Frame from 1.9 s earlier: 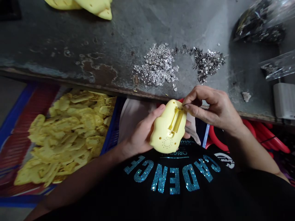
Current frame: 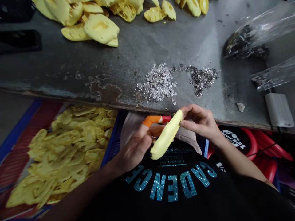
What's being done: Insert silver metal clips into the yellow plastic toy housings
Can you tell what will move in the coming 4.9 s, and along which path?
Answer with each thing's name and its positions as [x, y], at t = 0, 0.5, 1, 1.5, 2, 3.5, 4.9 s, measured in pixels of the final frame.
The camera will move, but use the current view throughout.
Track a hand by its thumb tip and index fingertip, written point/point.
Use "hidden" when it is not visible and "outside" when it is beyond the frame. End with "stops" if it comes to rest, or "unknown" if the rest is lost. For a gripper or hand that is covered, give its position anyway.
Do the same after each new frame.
yellow plastic toy housing: [166, 135] [129, 115] [151, 120] [161, 129] [166, 134] [168, 133] [172, 133]
small silver metal clip: hidden hidden [171, 102] [169, 120] [175, 125] [176, 124] hidden
right hand: [178, 125]/[178, 115] [172, 108]/[170, 107] [171, 100]/[170, 103] [171, 124]/[172, 121] [180, 126]/[180, 124] [178, 130]/[183, 127] [173, 128]/[180, 125]

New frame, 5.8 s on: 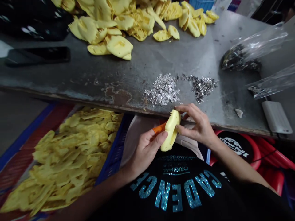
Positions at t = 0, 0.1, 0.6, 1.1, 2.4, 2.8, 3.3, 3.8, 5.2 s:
yellow plastic toy housing: [171, 130] [169, 128] [162, 119] [153, 113] [172, 129] [170, 129] [170, 129] [173, 132] [173, 132]
small silver metal clip: hidden hidden hidden hidden [177, 122] [176, 121] [179, 124] [183, 127] [177, 124]
left hand: [166, 131]/[171, 125] [164, 131]/[169, 126] [157, 119]/[160, 110] [143, 106]/[159, 105] [164, 119]/[178, 116] [161, 119]/[175, 118] [165, 129]/[168, 115] [166, 125]/[172, 111] [165, 126]/[175, 120]
right hand: [175, 128]/[175, 113] [174, 126]/[174, 111] [176, 99]/[173, 91] [182, 87]/[182, 89] [181, 127]/[178, 126] [182, 125]/[176, 124] [177, 127]/[177, 128] [187, 124]/[188, 127] [184, 130]/[178, 125]

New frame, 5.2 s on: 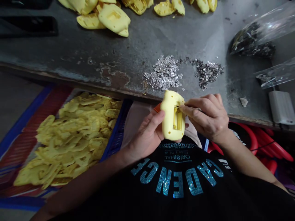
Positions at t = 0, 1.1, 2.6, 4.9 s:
yellow plastic toy housing: [173, 115] [175, 117] [152, 104] hidden
yellow plastic toy housing: [114, 18] [114, 18] [114, 18] [151, 152]
left hand: [165, 108]/[176, 104] [169, 114]/[173, 100] [149, 112]/[153, 106] [155, 135]/[174, 112]
right hand: [185, 114]/[178, 108] [187, 111]/[186, 112] [160, 99]/[152, 76] [201, 98]/[201, 97]

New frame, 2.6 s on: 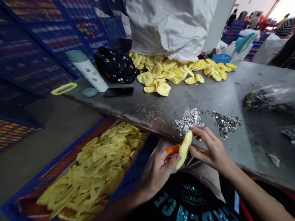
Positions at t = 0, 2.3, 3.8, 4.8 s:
yellow plastic toy housing: [163, 89] [175, 201] [193, 173] [195, 173]
left hand: [181, 156]/[182, 149] [189, 182]/[203, 161] [199, 154]/[211, 156] [201, 167]/[205, 155]
right hand: [190, 146]/[189, 132] [224, 145]/[223, 144] [214, 164]/[209, 159] [212, 163]/[211, 155]

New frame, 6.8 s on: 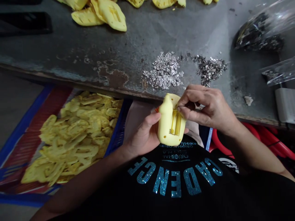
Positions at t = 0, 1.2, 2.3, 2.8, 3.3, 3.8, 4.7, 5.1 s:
yellow plastic toy housing: [171, 120] [174, 119] [159, 101] [152, 100] [159, 102] [172, 111] [177, 119] [178, 120]
small silver metal clip: hidden hidden hidden hidden [188, 89] [188, 102] [183, 110] [185, 112]
left hand: [164, 109]/[177, 106] [168, 114]/[174, 105] [153, 103]/[159, 87] [143, 100]/[155, 89] [153, 102]/[163, 94] [164, 105]/[176, 100] [169, 112]/[181, 106] [168, 112]/[182, 108]
right hand: [178, 108]/[182, 112] [177, 115]/[173, 93] [185, 61]/[180, 57] [202, 78]/[194, 79] [190, 90]/[191, 90] [190, 105]/[188, 102] [188, 118]/[183, 116] [191, 118]/[184, 116]

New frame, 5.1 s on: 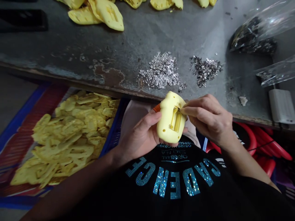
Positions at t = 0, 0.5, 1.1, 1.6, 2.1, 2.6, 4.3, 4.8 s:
yellow plastic toy housing: [172, 118] [171, 118] [171, 115] [146, 101] hidden hidden hidden hidden
yellow plastic toy housing: [110, 14] [110, 14] [110, 14] [110, 14] [108, 15] [128, 80] [150, 119] [166, 116]
left hand: [162, 110]/[177, 106] [162, 114]/[175, 99] [171, 132]/[166, 99] [142, 114]/[145, 102] [64, 124]/[83, 120] [114, 92]/[135, 98] [146, 117]/[155, 105] [161, 97]/[172, 101]
right hand: [185, 117]/[179, 114] [184, 118]/[176, 114] [172, 113]/[171, 93] [151, 96]/[143, 73] [120, 39]/[116, 27] [144, 63]/[139, 64] [201, 100]/[200, 101] [200, 100]/[198, 99]

